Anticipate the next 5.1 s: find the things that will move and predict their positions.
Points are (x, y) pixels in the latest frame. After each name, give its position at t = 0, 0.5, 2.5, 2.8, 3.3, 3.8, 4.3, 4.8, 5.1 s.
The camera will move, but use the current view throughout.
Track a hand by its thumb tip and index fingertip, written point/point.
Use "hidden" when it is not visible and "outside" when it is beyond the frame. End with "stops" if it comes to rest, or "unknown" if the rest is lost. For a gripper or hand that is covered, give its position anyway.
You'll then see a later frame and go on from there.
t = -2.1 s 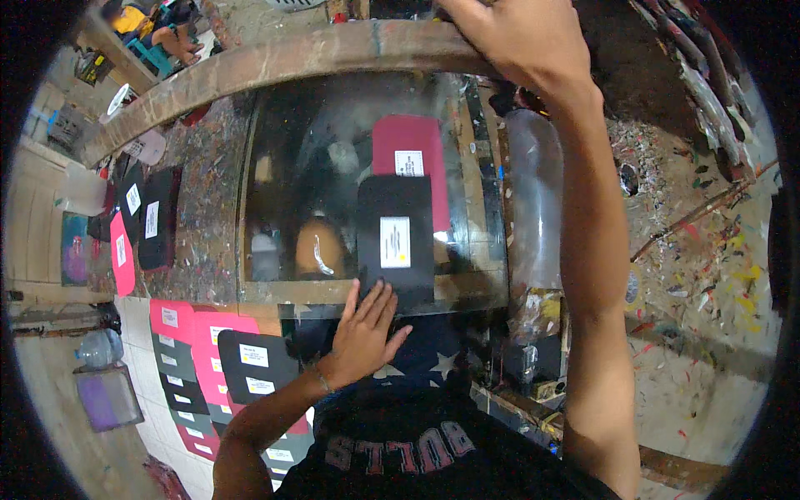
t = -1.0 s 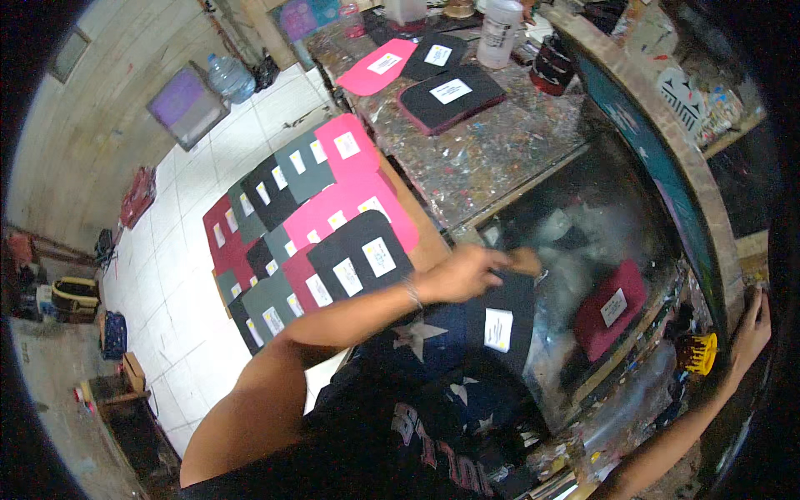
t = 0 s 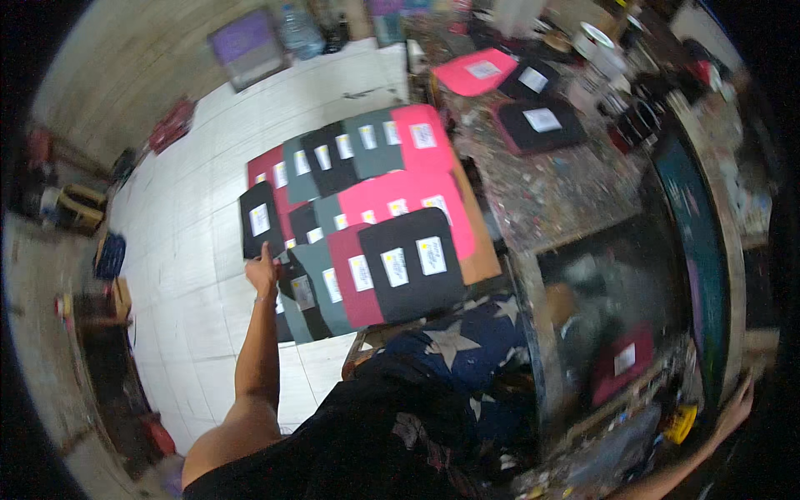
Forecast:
wooden screen-printing frame with teal mesh: (702, 250) (720, 278) hidden hidden (718, 258) (719, 256) (727, 286) (697, 319) (641, 293)
black fabric piece with white label: (260, 220) (303, 259) stops
clear plastic sheet: (612, 452) (612, 452) (609, 401) (609, 402) (611, 402) (615, 404) (620, 409) (644, 470) (644, 470)
left hand: (260, 243)/(266, 257) (578, 380)/(600, 363) (577, 348)/(603, 327) (577, 348)/(603, 327) (578, 346)/(603, 326) (583, 346)/(606, 330) (577, 379)/(591, 350) (677, 348)/(729, 305) (570, 346)/(590, 324)
right hand: (749, 376)/(752, 370) (761, 331)/(747, 358) unknown

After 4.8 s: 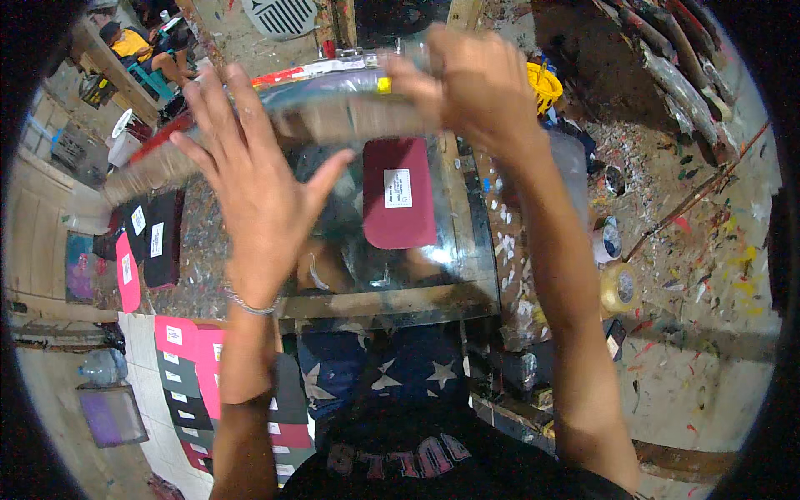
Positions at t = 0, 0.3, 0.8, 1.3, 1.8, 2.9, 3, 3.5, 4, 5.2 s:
wooden screen-printing frame with teal mesh: (312, 115) (312, 170) (318, 172) (316, 173) (317, 175) (286, 61) (275, 66) (282, 56) (260, 67) hidden
maroon fabric piece with white label: (399, 191) (399, 191) (399, 191) (399, 191) (399, 191) (399, 191) (399, 191) (399, 191) (382, 262) (233, 373)
clear plastic sheet: (565, 200) (565, 200) (565, 200) (565, 200) (565, 200) (565, 200) (565, 200) (503, 198) (482, 205) (482, 205)
small wooden squeegee: hidden (406, 228) (411, 201) (405, 170) (405, 229) hidden hidden hidden hidden hidden
left hand: (344, 156)/(261, 77) (354, 270)/(333, 243) (360, 275)/(336, 253) (361, 275)/(336, 254) (359, 276)/(337, 254) (402, 295)/(385, 253) (395, 328)/(379, 283) (491, 259)/(493, 239) (405, 351)/(394, 316) (230, 410)/(229, 406)
right hand: (381, 78)/(438, 55) (403, 264)/(409, 227) (420, 213)/(416, 194) (414, 176)/(408, 166) (421, 230)/(413, 220) outside outside outside outside unknown

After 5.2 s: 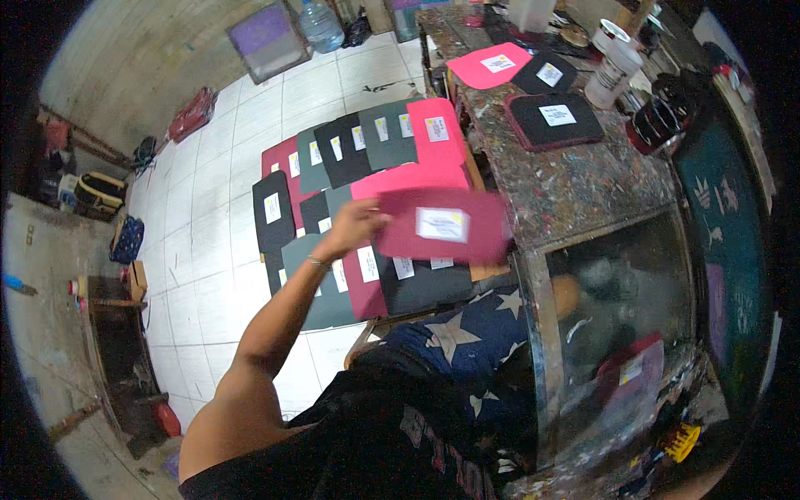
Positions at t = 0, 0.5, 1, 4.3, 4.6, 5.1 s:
wooden screen-printing frame with teal mesh: hidden hidden hidden (740, 311) (684, 327) (645, 301)
maroon fabric piece with white label: (442, 225) (291, 194) (299, 194) stops
clear plastic sheet: (619, 419) (619, 419) (619, 419) (626, 461) (635, 447) (635, 447)
small wooden squeegee: hidden hidden hidden hidden (652, 405) (619, 382)
left hand: (391, 220)/(392, 215) (290, 222)/(287, 221) (317, 218)/(315, 224) (603, 463)/(625, 446) (621, 344)/(651, 321) (567, 337)/(587, 317)

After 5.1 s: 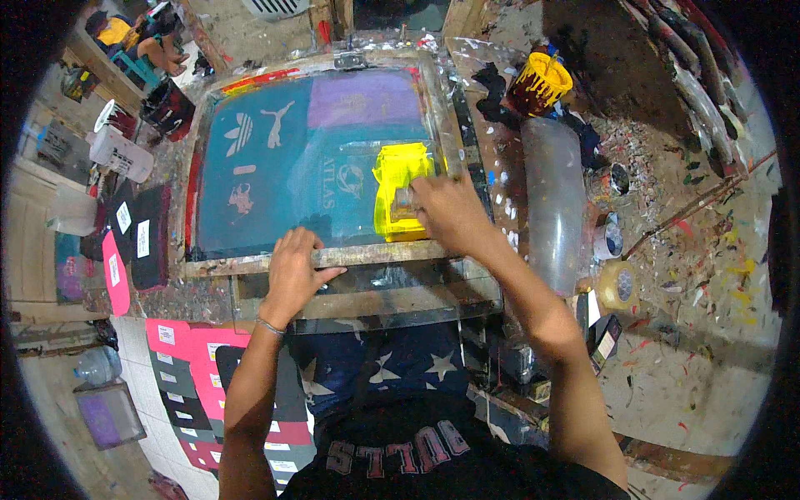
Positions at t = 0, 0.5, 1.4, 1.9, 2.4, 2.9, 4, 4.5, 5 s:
wooden screen-printing frame with teal mesh: (318, 160) (315, 163) (317, 163) (311, 151) (296, 53) (275, 54) hidden hidden hidden
maroon fabric piece with white label: (402, 187) (402, 187) (402, 187) (402, 187) (402, 187) (386, 239) (286, 330) (213, 444) (215, 439)
clear plastic sheet: (554, 203) (554, 203) (554, 203) (554, 203) (516, 195) (472, 206) stops
small wooden squeegee: (415, 197) (408, 164) (406, 155) (417, 213) hidden hidden hidden hidden hidden
left hand: (338, 271)/(317, 249) (341, 274)/(319, 251) (340, 273)/(317, 250) (328, 259)/(306, 227) (481, 269)/(478, 235) (399, 333)/(385, 292) (251, 349)/(243, 344) (244, 445)/(245, 446) (240, 441)/(241, 436)
right hand: (424, 217)/(417, 191) (422, 169)/(417, 157) (415, 159)/(413, 147) (416, 218)/(431, 195) outside/(481, 5) outside unknown

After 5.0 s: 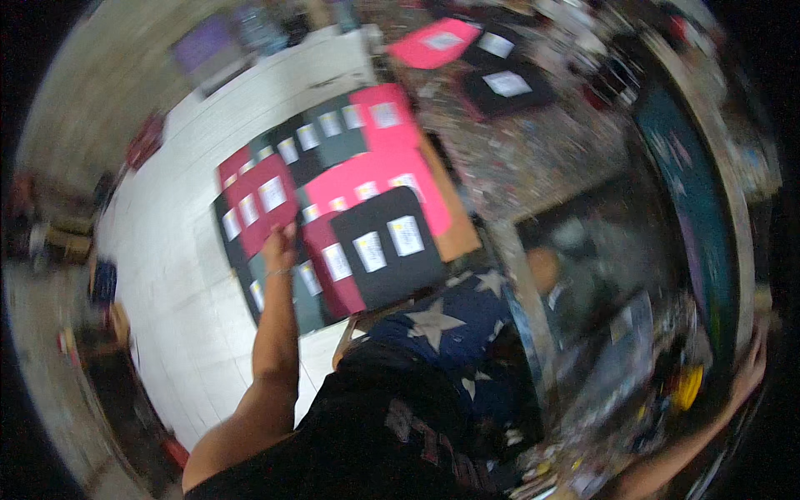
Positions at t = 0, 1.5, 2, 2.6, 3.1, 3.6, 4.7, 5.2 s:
wooden screen-printing frame with teal mesh: hidden hidden hidden (725, 255) (728, 257) (726, 259) (635, 261) (624, 257)
clear plastic sheet: (606, 381) (606, 371) (607, 373) (607, 371) (607, 371) (608, 371) (653, 401) (653, 401)
left hand: (277, 223)/(282, 221) (571, 319)/(598, 300) (577, 314)/(602, 299) (573, 310)/(594, 306) (570, 323)/(599, 302) (571, 325)/(599, 302) (561, 310)/(581, 290) (551, 310)/(567, 288)

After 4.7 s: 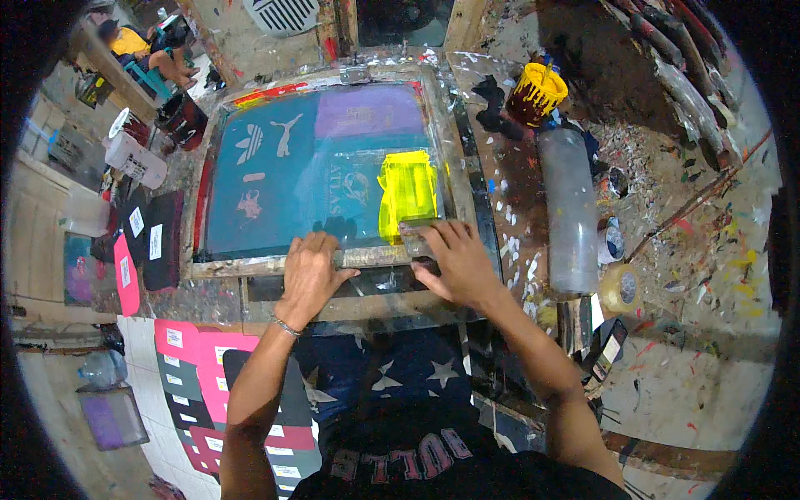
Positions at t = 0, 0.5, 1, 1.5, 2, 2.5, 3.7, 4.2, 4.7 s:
wooden screen-printing frame with teal mesh: (322, 169) (325, 172) (321, 173) (323, 172) (312, 157) (306, 90) (308, 65) hidden hidden
black fabric piece with white label: hidden hidden hidden hidden hidden (410, 193) (394, 291) (202, 398) (213, 426)
clear plastic sheet: (570, 210) (570, 210) (570, 210) (570, 210) (570, 210) (521, 196) (494, 178) stops
small wooden squeegee: (419, 229) (419, 229) (425, 226) (416, 166) (420, 209) hidden hidden hidden hidden
left hand: (351, 273)/(333, 247) (356, 276)/(336, 254) (361, 277)/(341, 253) (359, 278)/(339, 255) (349, 254)/(325, 223) (487, 264)/(483, 249) (379, 249)/(375, 229) (225, 421)/(224, 419) (232, 425)/(237, 421)
right hand: (417, 262)/(422, 228) (431, 259)/(426, 229) (438, 230)/(431, 214) (428, 172)/(424, 164) (422, 224)/(437, 197) (419, 22)/(475, 38) outside unknown

